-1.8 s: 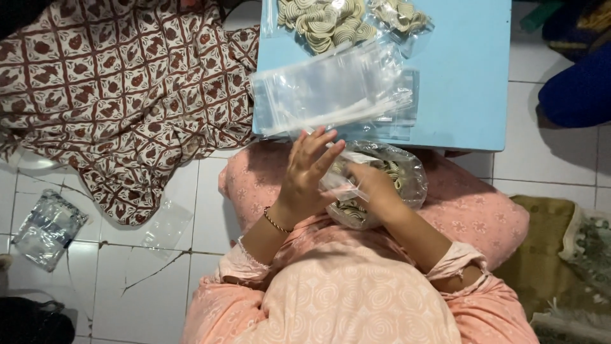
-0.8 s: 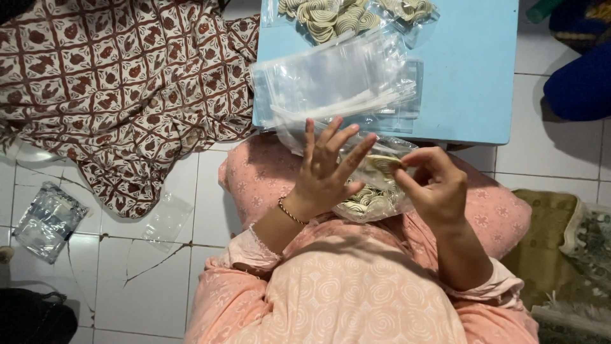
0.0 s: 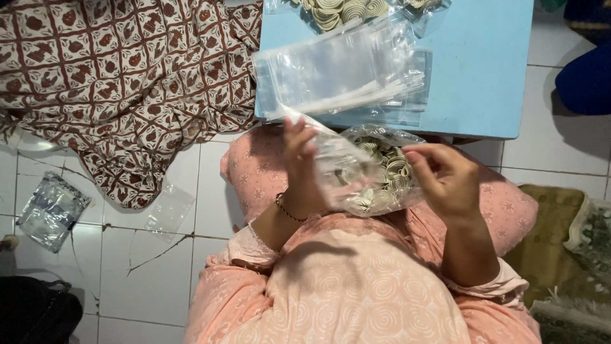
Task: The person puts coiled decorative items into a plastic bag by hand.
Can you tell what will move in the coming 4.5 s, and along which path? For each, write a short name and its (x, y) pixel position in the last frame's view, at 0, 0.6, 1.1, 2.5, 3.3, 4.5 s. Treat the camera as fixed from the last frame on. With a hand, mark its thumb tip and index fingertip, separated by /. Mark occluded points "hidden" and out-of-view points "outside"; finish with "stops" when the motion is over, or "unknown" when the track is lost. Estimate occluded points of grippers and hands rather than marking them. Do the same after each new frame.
clear zip plastic bag: (334, 158) (326, 159) (320, 142) (339, 165) (328, 139) (378, 131)
left hand: (364, 176)/(316, 143) (340, 172)/(299, 143) (360, 163)/(341, 113) (378, 192)/(380, 130) (346, 163)/(294, 95) (315, 151)/(250, 84)
right hand: (407, 156)/(405, 150) (352, 180)/(357, 169) (349, 188)/(354, 167) (389, 156)/(390, 169) (364, 163)/(374, 162) (436, 151)/(425, 131)

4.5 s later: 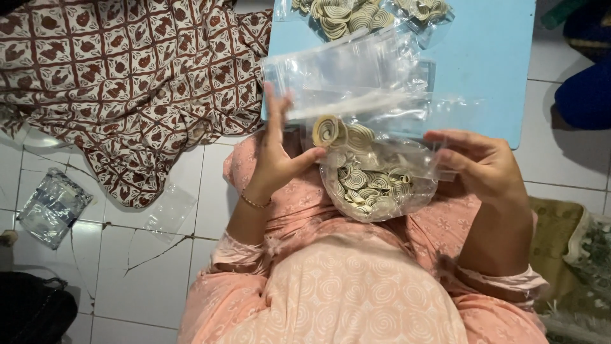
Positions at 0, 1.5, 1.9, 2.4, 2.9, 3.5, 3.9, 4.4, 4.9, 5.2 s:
clear zip plastic bag: (387, 134) (398, 162) (394, 165) (403, 163) (421, 149) (412, 165) (413, 165) (404, 149) (392, 125) (377, 116)
beige coiled piece: (327, 131) (329, 140) (329, 156) (338, 154) (358, 134) (358, 158) (357, 160) (335, 148) (340, 142) (348, 148)
beige coiled piece: (357, 137) (358, 160) (359, 170) (368, 165) (387, 145) (381, 163) (377, 167) (358, 149) (364, 143) (362, 128)
beige coiled piece with yellow rim: hidden (389, 169) (392, 174) (400, 167) (415, 151) (405, 166) (398, 170) (381, 153) (387, 142) (371, 107)
left hand: (325, 152)/(265, 85) (340, 172)/(327, 116) (330, 139)/(338, 136) (336, 141)/(329, 112) (333, 140)/(331, 138) (358, 156)/(360, 139) (354, 157)/(353, 144) (338, 138)/(335, 124) (343, 130)/(335, 115) (344, 141)/(342, 134)
right hand: (442, 156)/(432, 136) (433, 191)/(431, 174) (445, 186)/(432, 170) (445, 199)/(447, 163) (449, 187)/(460, 152) (441, 204)/(454, 160) (433, 193)/(448, 171) (434, 181)/(432, 166) (448, 134)/(436, 116) (467, 109)/(458, 79)

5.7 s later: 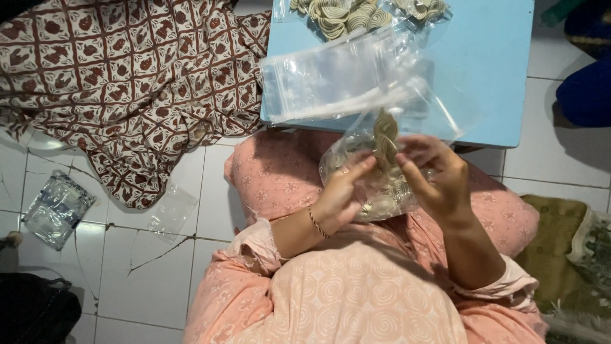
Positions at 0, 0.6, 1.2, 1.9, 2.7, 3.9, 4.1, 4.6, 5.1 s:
clear zip plastic bag: (406, 129) (397, 124) (377, 144) (378, 152) (381, 142) (421, 132) (415, 109) (454, 108) (369, 162)
beige coiled piece: (385, 155) (413, 155) (416, 180) (414, 181) (413, 186) (402, 167) (393, 173) (402, 165) (386, 149)
beige coiled piece: (385, 139) (392, 150) (401, 166) (394, 177) (398, 181) hidden hidden hidden hidden
left hand: (372, 159)/(371, 153) (355, 159)/(356, 127) (372, 161)/(375, 150) (367, 181)/(381, 137) (381, 173)/(385, 157) (386, 172)/(390, 145) (372, 172)/(377, 105) (392, 193)/(388, 143) (407, 208)/(296, 121)
right hand: (397, 158)/(402, 140) (414, 169)/(414, 141) (419, 178)/(418, 156) (418, 188)/(434, 172) (426, 189)/(428, 171) (408, 163)/(417, 150) (422, 157)/(424, 151) (430, 160)/(451, 135) (385, 171)/(418, 141)

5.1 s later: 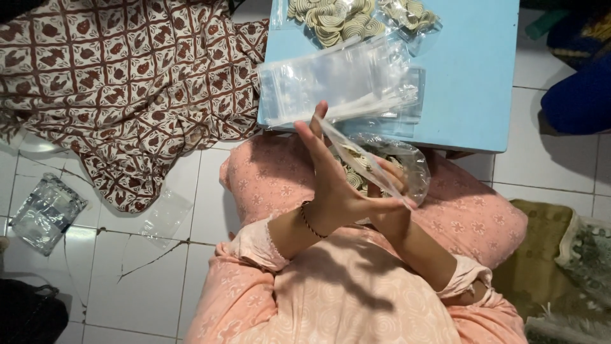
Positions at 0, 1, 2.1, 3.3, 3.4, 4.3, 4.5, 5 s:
clear zip plastic bag: (368, 164) (415, 141) (409, 141) (379, 164) (383, 164) (397, 163) (397, 165) (392, 165)
beige coiled piece: (383, 153) (350, 121) (348, 129) (342, 142) (346, 141) (339, 148) (339, 150) (337, 153)
beige coiled piece: hidden (354, 144) (357, 144) (353, 153) (358, 152) (359, 164) (365, 165) (362, 170)
beige coiled piece with yellow rim: hidden hidden hidden hidden hidden (374, 161) (368, 150) (365, 159)
left hand: (404, 209)/(299, 124) (324, 139)/(331, 116) (326, 138)/(326, 132) (326, 140)/(327, 143) (327, 141)/(325, 133) (343, 158)/(348, 140) (344, 164)/(350, 142) (343, 167)/(347, 146)
right hand: (381, 174)/(413, 146) (449, 180)/(435, 180) (433, 170)/(445, 157) (438, 160)/(396, 151) (445, 158)/(406, 144) (473, 198)/(395, 171) (514, 158)/(399, 153) (460, 161)/(385, 174)

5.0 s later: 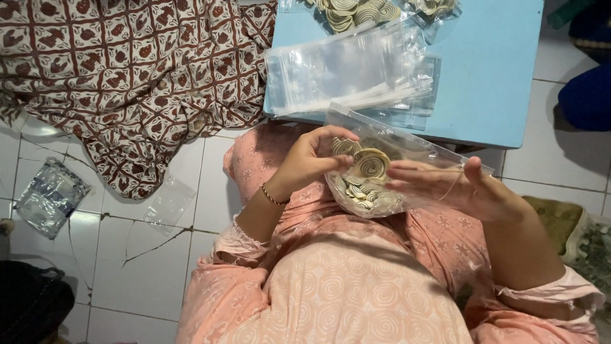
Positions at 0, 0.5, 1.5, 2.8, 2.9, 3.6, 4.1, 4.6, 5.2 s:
clear zip plastic bag: (403, 162) (395, 167) (408, 172) (402, 173) (402, 173) (410, 178) (410, 175) (410, 174) (340, 122)
beige coiled piece: (345, 148) (335, 149) (346, 162) (349, 169) (348, 169) hidden hidden hidden (302, 143)
beige coiled piece: (370, 166) (362, 156) (370, 177) (377, 184) (375, 183) (377, 183) (376, 184) (375, 185) (322, 140)
beige coiled piece with yellow rim: (374, 155) (398, 158) (393, 175) (376, 161) (374, 159) (363, 156) (360, 156) (364, 154) (294, 113)
left hand: (350, 162)/(355, 141) (342, 158)/(344, 141) (354, 168)/(357, 159) (360, 173)/(358, 162) (358, 173)/(355, 161) (362, 179)/(356, 166) (364, 177)/(363, 164) (362, 173)/(366, 155) (304, 131)/(297, 117)
right hand: (478, 161)/(395, 172) (488, 166)/(424, 156) (449, 190)/(408, 174) (445, 182)/(404, 158) (447, 183)/(404, 156) (480, 185)/(398, 164) (493, 181)/(397, 162) (492, 188)/(403, 163) (483, 145)/(464, 146)

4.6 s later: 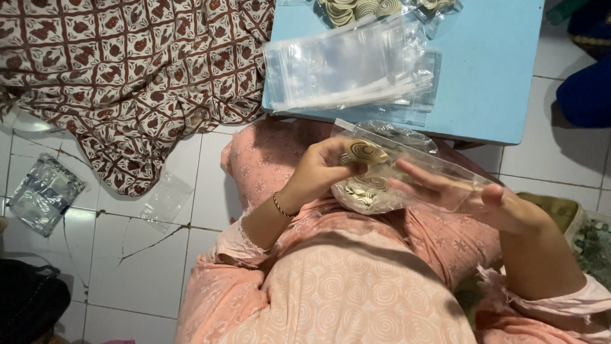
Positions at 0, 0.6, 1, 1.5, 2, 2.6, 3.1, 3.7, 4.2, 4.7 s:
clear zip plastic bag: (411, 172) (340, 119) (351, 119) (356, 121) (362, 123) (361, 135) (373, 149) (383, 154) (387, 165) (384, 164)
beige coiled piece: hidden (301, 140) (304, 146) (310, 148) (313, 150) (311, 150) hidden hidden hidden hidden
beige coiled piece: (376, 183) (322, 137) (325, 144) (330, 145) (335, 148) (332, 147) (345, 158) (356, 169) (360, 175) (365, 170)
beige coiled piece with yellow rim: (365, 152) (294, 109) (298, 114) (306, 116) (312, 117) (308, 118) (326, 126) (340, 135) (347, 141) (347, 139)
beige coiled piece: hidden hidden hidden hidden hidden (413, 155) (434, 139) (378, 149) (376, 157) (375, 142)
left hand: (362, 170)/(366, 152) (304, 128)/(297, 113) (309, 131)/(298, 120) (315, 130)/(306, 118) (322, 132)/(310, 116) (319, 133)/(306, 116) (331, 146)/(323, 125) (344, 156)/(341, 140) (349, 163)/(348, 146) (351, 161)/(345, 139)
right hand: (496, 187)/(404, 160) (483, 142)/(465, 144) (364, 166)/(364, 140) (351, 181)/(354, 161) (343, 190)/(354, 177) (403, 159)/(411, 147) (444, 155)/(448, 144) (420, 164)/(425, 144) (413, 183)/(393, 157) (402, 173)/(393, 138)

